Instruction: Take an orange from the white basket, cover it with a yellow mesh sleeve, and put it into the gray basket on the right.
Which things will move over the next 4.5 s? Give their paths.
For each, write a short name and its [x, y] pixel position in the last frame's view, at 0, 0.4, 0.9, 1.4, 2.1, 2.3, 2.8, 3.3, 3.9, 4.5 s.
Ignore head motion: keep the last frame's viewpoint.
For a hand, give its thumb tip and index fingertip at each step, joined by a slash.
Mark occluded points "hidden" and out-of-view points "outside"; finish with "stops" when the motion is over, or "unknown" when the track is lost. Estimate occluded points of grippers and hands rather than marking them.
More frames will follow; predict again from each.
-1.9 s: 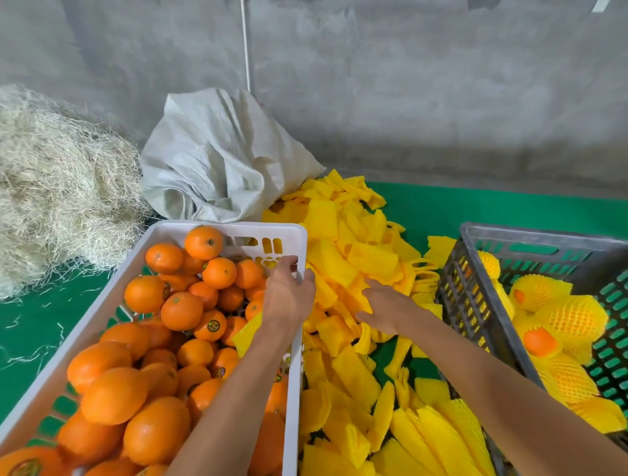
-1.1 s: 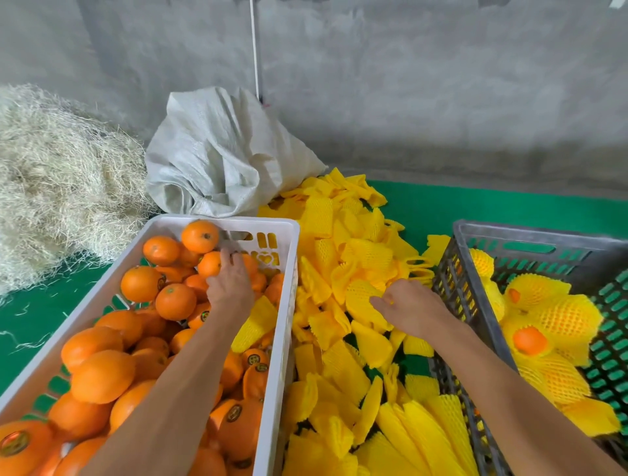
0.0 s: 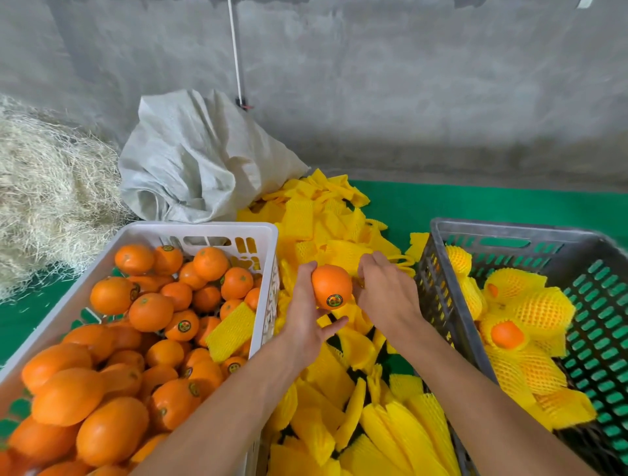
orange with sticker: [332, 287] [325, 284] [334, 287] [333, 289] [330, 283] [331, 281] [319, 279] [325, 280] [326, 278] [333, 265]
yellow mesh sleeve: [357, 306] [354, 301] [351, 294] [342, 273] [332, 261] [329, 261] [320, 260] [325, 265] [325, 269] [331, 259]
left hand: [317, 263]/[325, 276] [310, 255]/[317, 267] [330, 256]/[330, 280] [329, 265]/[341, 273] [324, 258]/[333, 268] [345, 277]/[325, 278] [330, 266]/[314, 262] [337, 266]/[303, 272] [344, 274]/[321, 270] [341, 281]/[318, 253]
right hand: [351, 279]/[361, 268] [328, 298]/[328, 278] [346, 262]/[338, 266] [347, 254]/[347, 258] [340, 261]/[344, 262] [351, 262]/[350, 267] [336, 269]/[344, 260] [351, 264]/[354, 258] [347, 268]/[344, 251] [331, 266]/[351, 246]

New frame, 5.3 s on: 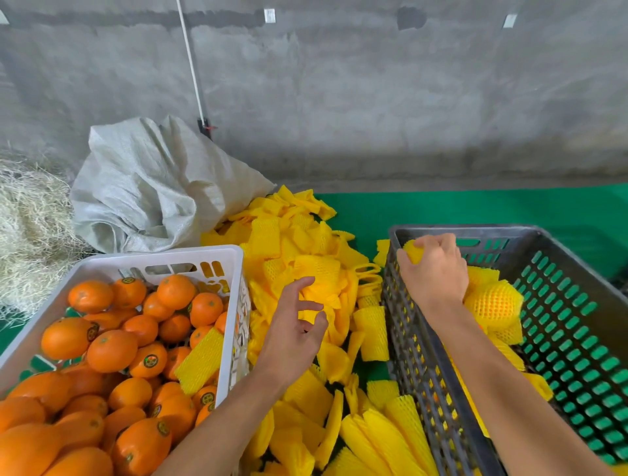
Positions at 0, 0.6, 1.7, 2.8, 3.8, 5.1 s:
orange with sticker: [424, 257] [462, 291] stops
yellow mesh sleeve: [416, 252] [460, 290] stops
yellow mesh sleeve: [200, 361] hidden [293, 299] [316, 293] [317, 308] [323, 288]
left hand: [325, 311]/[312, 278] [218, 273]/[220, 257] [315, 292]/[297, 291] [300, 293]/[317, 295] [295, 274]/[322, 274] [217, 292]/[204, 259]
right hand: [402, 250]/[418, 244] [326, 293]/[334, 302] [300, 274]/[301, 285] [330, 275]/[324, 278] [315, 260]/[299, 278] [329, 255]/[324, 259]

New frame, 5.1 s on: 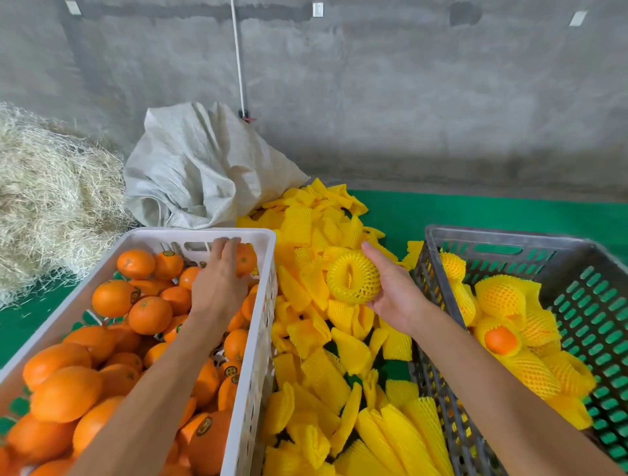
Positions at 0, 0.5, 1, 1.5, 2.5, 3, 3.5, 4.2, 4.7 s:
orange with sticker: [218, 268] [350, 279] [339, 281] [340, 293] [333, 283] [324, 291] [323, 279] [315, 276] [322, 283]
yellow mesh sleeve: [353, 277] [369, 282] [349, 299] [339, 310] [334, 295] [320, 273] [316, 265] [317, 266] [322, 269]
left hand: [248, 272]/[239, 239] [345, 268]/[352, 263] [344, 269]/[340, 270] [340, 273]/[343, 306] [325, 268]/[308, 297] [334, 278]/[311, 273] [325, 270]/[308, 263] [312, 266]/[301, 247] [334, 273]/[307, 268]
right hand: [361, 246]/[355, 250] [369, 236]/[358, 244] [354, 246]/[365, 276] [332, 265]/[358, 273] [346, 270]/[350, 269] [338, 270]/[337, 264] [338, 273]/[336, 249] [324, 277]/[332, 254] [346, 271]/[345, 254]

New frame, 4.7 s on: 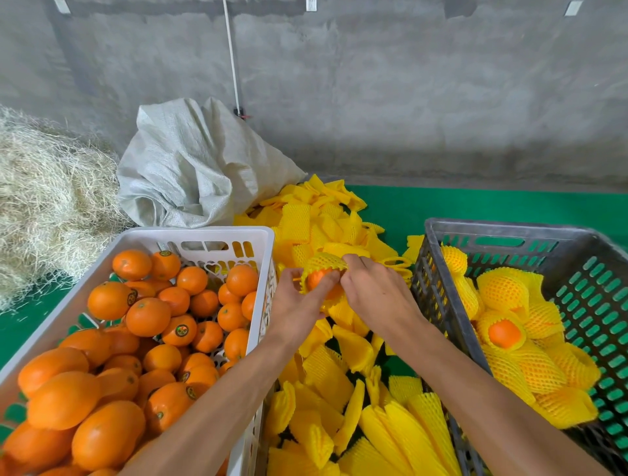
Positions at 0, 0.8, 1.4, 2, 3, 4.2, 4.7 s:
orange with sticker: [323, 280] [321, 276] [355, 256] [467, 250] [489, 280] stops
yellow mesh sleeve: [323, 266] [320, 270] [354, 253] [461, 242] [486, 274] stops
orange: [249, 306] [249, 306] [249, 306] [249, 306] [249, 306] [272, 247] [320, 301]
yellow mesh sleeve: [354, 349] [354, 349] [354, 349] [354, 349] [354, 349] [354, 349] [348, 334]
left hand: [335, 269]/[307, 265] [326, 274]/[306, 257] [355, 306]/[334, 244] [340, 290]/[327, 255] [254, 318]/[237, 306] [296, 260]/[263, 227] [335, 315]/[313, 278]
right hand: [347, 267]/[345, 250] [341, 275]/[339, 260] [338, 259]/[374, 234] [453, 246]/[492, 237] [367, 293]/[370, 279] [377, 336]/[372, 327] [354, 330]/[361, 335]

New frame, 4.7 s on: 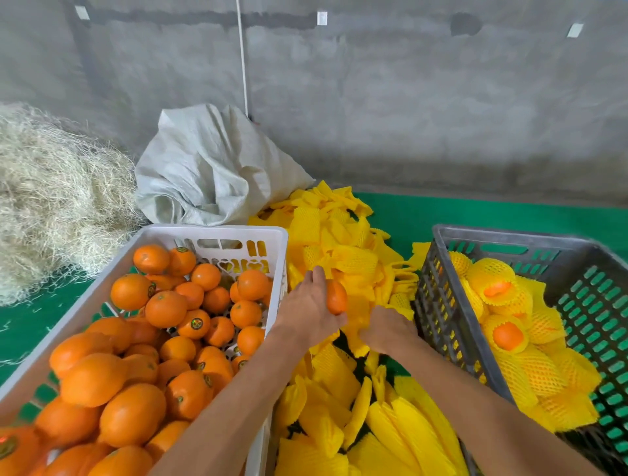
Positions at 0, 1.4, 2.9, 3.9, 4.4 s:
orange: [333, 297] [328, 295] [351, 262] [338, 280] [336, 289]
yellow mesh sleeve: [357, 332] [352, 283] [356, 287] [343, 297] [340, 306]
left hand: [346, 312]/[325, 276] [338, 275]/[338, 273] [348, 256]/[352, 261] [352, 271]/[332, 278] [354, 288]/[347, 287]
right hand: [363, 328]/[369, 333] [359, 264]/[356, 270] [360, 244]/[352, 251] [356, 256]/[360, 271] [347, 264]/[348, 264]

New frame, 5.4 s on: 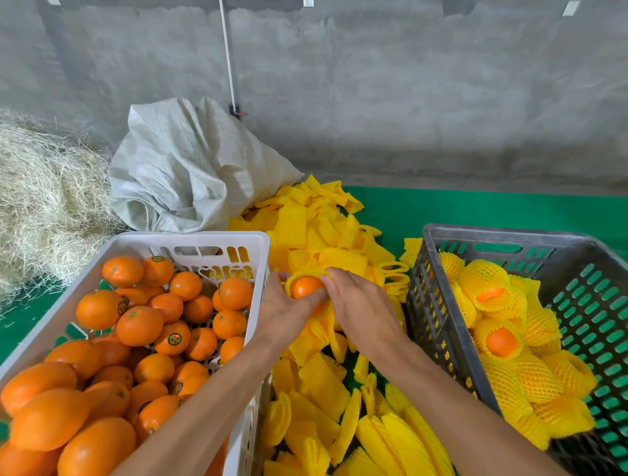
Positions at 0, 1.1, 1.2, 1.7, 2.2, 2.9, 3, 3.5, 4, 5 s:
orange: [308, 290] [318, 275] [339, 268] [459, 247] [470, 267] stops
yellow mesh sleeve: [308, 276] [317, 269] [338, 264] [453, 242] [466, 262] stops
yellow mesh sleeve: [406, 445] [406, 445] [406, 445] [406, 445] [406, 445] [406, 445] outside [355, 328] [324, 295] [341, 299]
left hand: [324, 283]/[292, 272] [325, 290]/[300, 258] [337, 302]/[318, 259] [331, 296]/[326, 268] [330, 298]/[330, 277] [336, 369]/[321, 346] [334, 370]/[321, 347] [340, 308]/[340, 320] [322, 276]/[328, 282] [319, 296]/[325, 290]
right hand: [325, 280]/[328, 277] [320, 279]/[342, 253] [324, 278]/[359, 244] [448, 267]/[473, 229] [399, 275]/[411, 259] [389, 413]/[395, 403] [399, 397]/[405, 391] [347, 291]/[349, 270] [332, 283]/[337, 279] [346, 270]/[343, 277]

